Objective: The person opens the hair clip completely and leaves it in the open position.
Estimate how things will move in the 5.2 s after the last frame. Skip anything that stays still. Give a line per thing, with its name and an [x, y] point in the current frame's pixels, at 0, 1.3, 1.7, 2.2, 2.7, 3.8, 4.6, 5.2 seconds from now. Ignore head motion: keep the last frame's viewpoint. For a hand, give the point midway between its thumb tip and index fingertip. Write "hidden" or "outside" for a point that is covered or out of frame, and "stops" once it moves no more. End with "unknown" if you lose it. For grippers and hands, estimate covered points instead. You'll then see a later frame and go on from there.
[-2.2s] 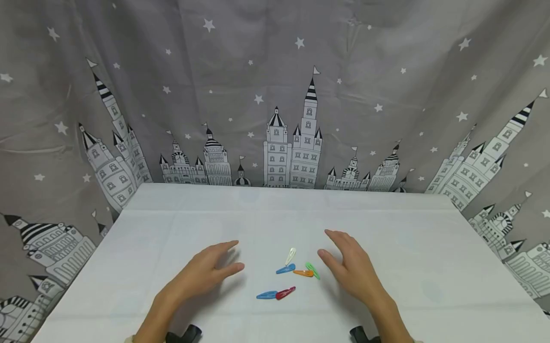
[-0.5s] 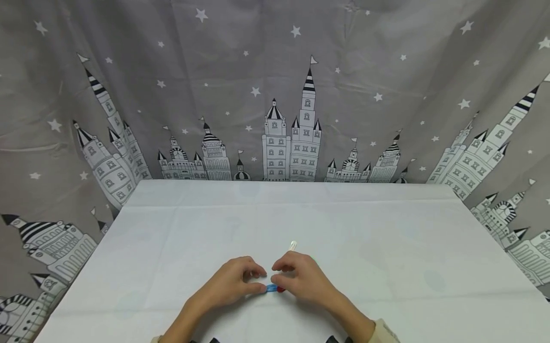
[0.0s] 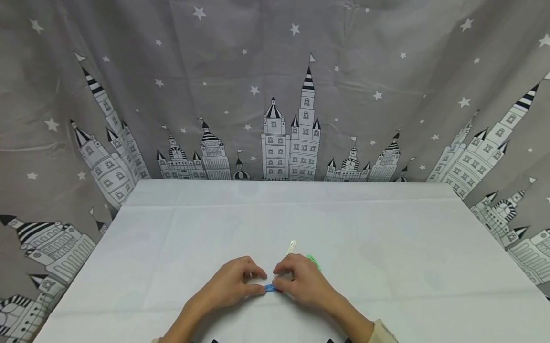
blue snap hair clip: [269, 288] [269, 287] [269, 287] [269, 285] [270, 278] [261, 260] [262, 262] [261, 265]
left hand: [257, 284] [255, 289] [255, 289] [255, 287] [258, 279] [247, 260] [249, 262] [248, 266]
right hand: [262, 278] [263, 289] [266, 289] [265, 287] [267, 279] [256, 261] [256, 264] [255, 266]

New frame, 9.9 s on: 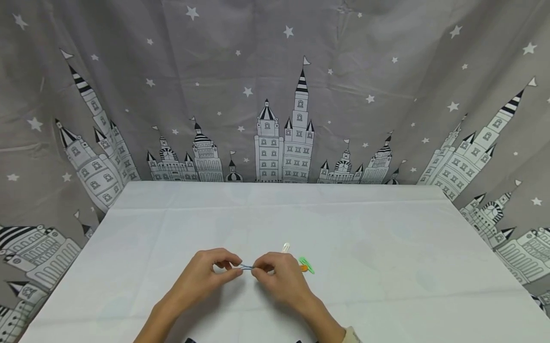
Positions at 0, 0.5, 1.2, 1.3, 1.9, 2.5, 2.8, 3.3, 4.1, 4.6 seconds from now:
blue snap hair clip: [247, 268] [247, 270] [237, 272] [237, 272] [235, 273] [233, 275] stops
left hand: [234, 268] [233, 270] [223, 273] stops
right hand: [243, 270] [241, 274] [232, 273] stops

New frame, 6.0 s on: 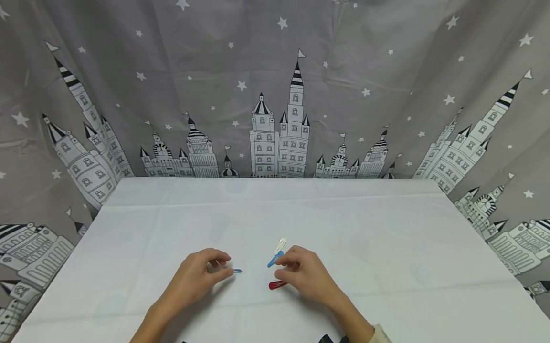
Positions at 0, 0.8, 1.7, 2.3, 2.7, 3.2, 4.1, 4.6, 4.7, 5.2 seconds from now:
left hand: [222, 265] [243, 276] [265, 282] [263, 284] [263, 285] [264, 287] [264, 287] [264, 284] [264, 283] [261, 278]
right hand: [266, 269] [277, 270] [278, 278] [277, 280] [278, 282] [279, 283] [279, 283] [277, 282] [277, 281] [272, 278]

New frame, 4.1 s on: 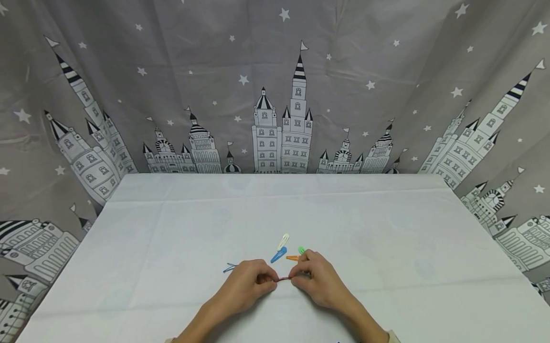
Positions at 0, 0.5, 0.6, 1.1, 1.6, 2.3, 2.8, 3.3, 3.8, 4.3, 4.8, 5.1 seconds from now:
red snap hair clip: [283, 279] [283, 276] [283, 276] [279, 271] [271, 269] [264, 276] [265, 279] [265, 282] [267, 287] [266, 287] [263, 285] [262, 286]
left hand: [267, 283] [267, 280] [267, 279] [264, 274] [258, 272] [252, 278] [253, 282] [253, 286] [254, 291] [252, 290] [249, 289] [248, 287]
right hand: [281, 280] [280, 279] [280, 278] [275, 274] [266, 271] [259, 278] [261, 281] [259, 286] stops

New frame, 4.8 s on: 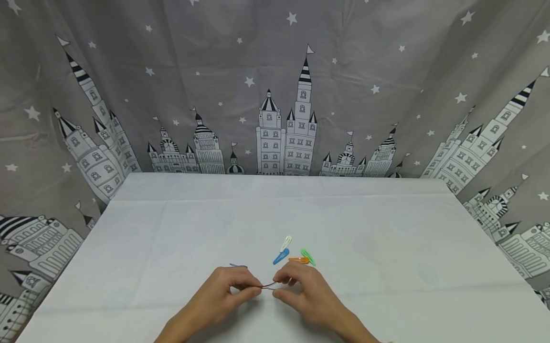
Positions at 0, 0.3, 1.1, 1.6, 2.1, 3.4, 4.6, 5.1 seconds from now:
red snap hair clip: [266, 286] [265, 286] [254, 290] [241, 288] [235, 284] [232, 288] stops
left hand: [252, 290] [251, 287] [238, 292] [226, 290] [221, 287] stops
right hand: [264, 288] [262, 290] [250, 293] [237, 291] [232, 287] stops

